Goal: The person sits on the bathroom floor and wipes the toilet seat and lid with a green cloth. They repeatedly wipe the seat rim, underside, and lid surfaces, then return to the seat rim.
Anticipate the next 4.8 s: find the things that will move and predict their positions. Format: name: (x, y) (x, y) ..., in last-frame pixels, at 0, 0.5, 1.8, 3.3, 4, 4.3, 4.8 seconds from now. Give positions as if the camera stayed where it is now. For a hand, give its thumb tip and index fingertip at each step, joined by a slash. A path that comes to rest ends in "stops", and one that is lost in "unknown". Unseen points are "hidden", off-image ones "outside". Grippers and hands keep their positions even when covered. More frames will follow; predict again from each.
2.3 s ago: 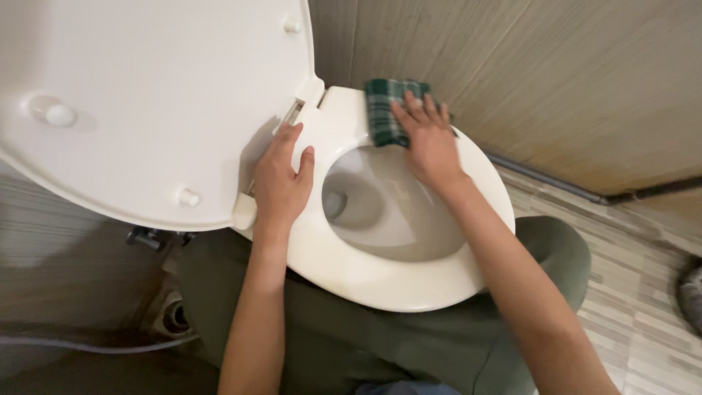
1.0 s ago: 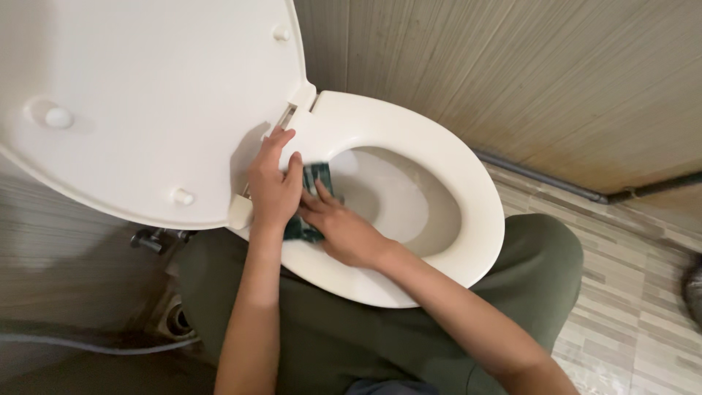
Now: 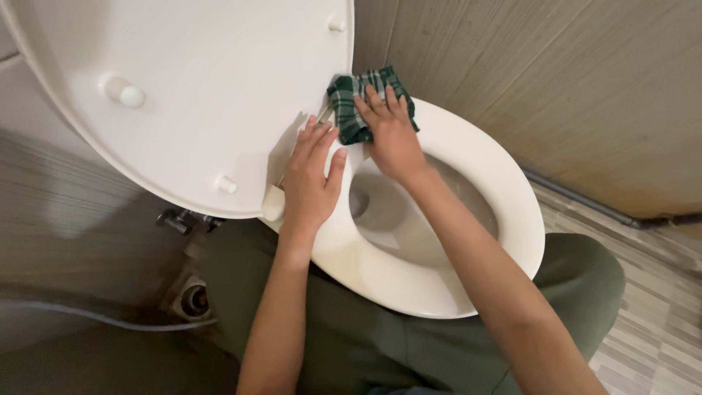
green plaid cloth: (369, 104) (353, 135) (349, 234) (494, 208) (438, 148) (502, 195) (388, 278)
left hand: (338, 150)/(332, 131) (351, 154)/(337, 130) (346, 154)/(340, 139) (353, 158)/(345, 144) (354, 157)/(346, 146) (352, 155)/(346, 146) (346, 153)/(343, 143)
right hand: (373, 144)/(358, 98) (369, 173)/(344, 139) (375, 275)/(359, 224) (509, 237)/(485, 205) (456, 180)/(431, 142) (520, 233)/(507, 187) (413, 321)/(389, 264)

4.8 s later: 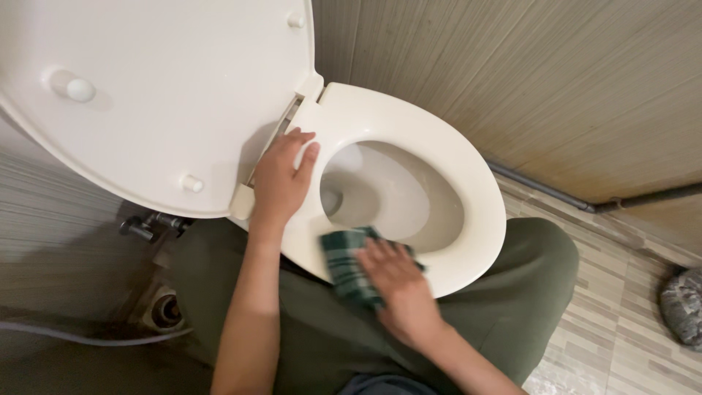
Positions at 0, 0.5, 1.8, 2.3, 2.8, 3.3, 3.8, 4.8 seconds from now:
green plaid cloth: (362, 264) (291, 220) (299, 168) (312, 134) (416, 123) (361, 108) (347, 142) (332, 99)
left hand: (316, 144)/(313, 135) (284, 140)/(297, 132) (291, 161)/(294, 141) (320, 166)/(323, 129) (428, 153)/(438, 115) (372, 138)/(374, 102) (353, 178)/(367, 143) (353, 121)/(341, 91)
right hand: (387, 305)/(362, 250) (319, 252)/(282, 208) (315, 206)/(288, 177) (399, 174)/(388, 139) (458, 153)/(456, 129) (461, 154)/(458, 123) (455, 158)/(458, 126) (453, 157)/(457, 123)

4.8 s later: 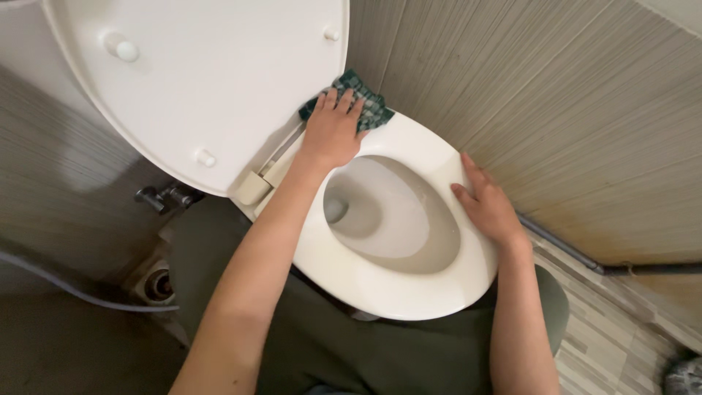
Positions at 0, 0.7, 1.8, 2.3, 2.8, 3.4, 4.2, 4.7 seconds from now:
green plaid cloth: (349, 105) (286, 189) (366, 277) (304, 212) (427, 308) (405, 308) (359, 131) (328, 160)
left hand: (365, 130)/(359, 100) (310, 220)/(304, 183) (382, 314)/(392, 273) (322, 245)/(323, 210) (447, 355)/(451, 299) (411, 352)/(425, 305) (383, 156)/(375, 119) (344, 184)/(338, 150)
right hand: (455, 185)/(466, 153) (452, 187)/(464, 154) (458, 186)/(469, 152) (456, 188)/(467, 154) (469, 187)/(479, 155) (480, 188)/(488, 163) (470, 185)/(481, 165) (467, 183)/(483, 161)

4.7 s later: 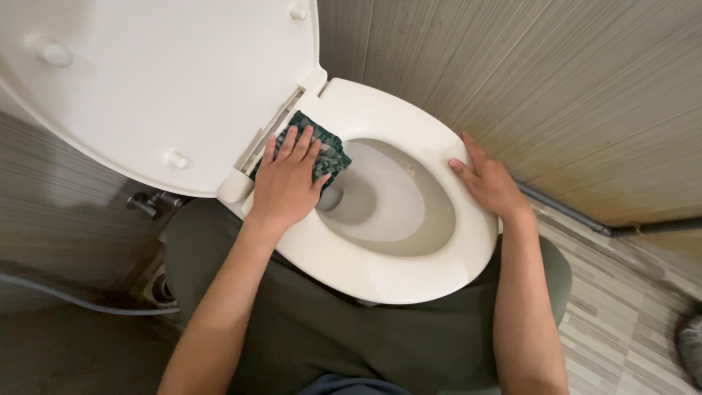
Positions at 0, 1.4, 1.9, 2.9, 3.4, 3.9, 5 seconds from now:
green plaid cloth: (307, 153) (433, 135) (389, 126) (472, 251) (339, 251) (286, 178) (297, 161)
left hand: (327, 175)/(316, 141) (466, 143)/(454, 127) (398, 147)/(403, 110) (485, 291)/(500, 262) (354, 266)/(350, 258) (299, 200)/(294, 158) (310, 180)/(311, 143)
right hand: (451, 159)/(467, 134) (480, 146)/(489, 132) (488, 142)/(493, 128) (508, 136)/(504, 127) (489, 148)/(492, 135) (471, 151)/(478, 135) (461, 156)/(463, 138)

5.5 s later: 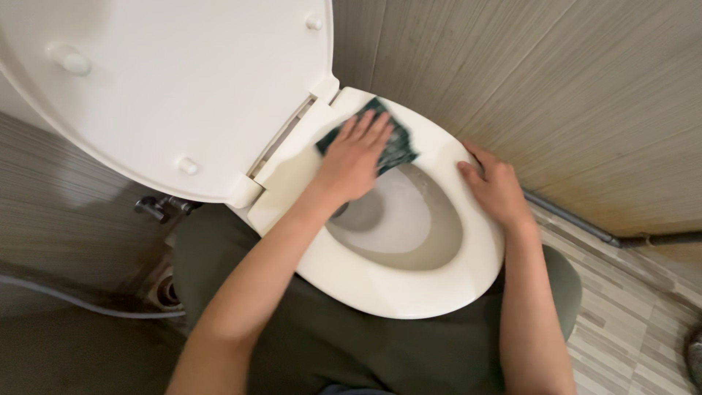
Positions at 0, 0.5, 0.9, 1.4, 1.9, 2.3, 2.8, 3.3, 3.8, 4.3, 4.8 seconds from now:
green plaid cloth: (371, 137) (346, 125) (428, 146) (399, 129) (476, 181) (396, 119) (395, 117) (491, 245) (311, 230) (344, 123) (307, 166)
left hand: (370, 163)/(385, 127) (360, 147)/(359, 108) (440, 174)/(454, 142) (393, 138)/(396, 102) (495, 198)/(501, 182) (402, 113)/(406, 92) (408, 124)/(413, 97) (497, 274)/(515, 255) (311, 251)/(335, 230) (350, 142)/(364, 111) (318, 196)/(330, 160)
right hand: (462, 165)/(469, 144) (461, 166)/(470, 146) (466, 165)/(474, 142) (462, 166)/(473, 139) (522, 139)/(523, 126) (516, 140)/(515, 129) (502, 148)/(500, 134) (552, 145)/(547, 133) (527, 143)/(522, 133) (516, 147)/(511, 137) (503, 147)/(502, 136)

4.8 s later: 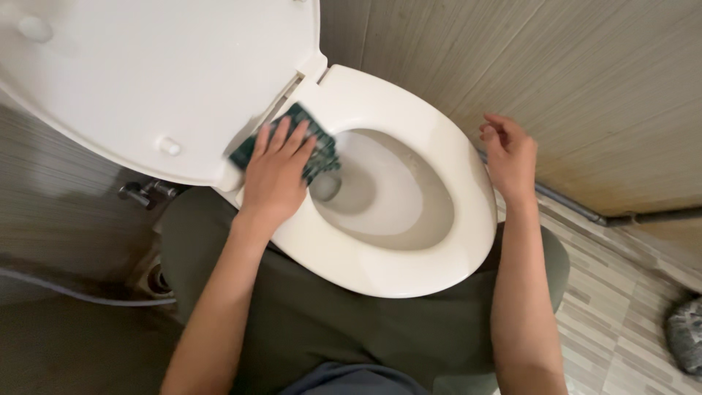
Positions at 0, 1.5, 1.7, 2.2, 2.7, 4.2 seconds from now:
green plaid cloth: (287, 146) (415, 268) (324, 231) (286, 139) (256, 135) outside
left hand: (300, 177)/(311, 139) (414, 301)/(447, 274) (333, 255)/(344, 235) (298, 165)/(306, 135) (237, 135)/(234, 108) (60, 96)/(31, 62)
right hand: (489, 128)/(488, 117) (508, 130)/(507, 116) (507, 131)/(506, 117) (397, 158)/(399, 130) (263, 141)/(263, 126) outside

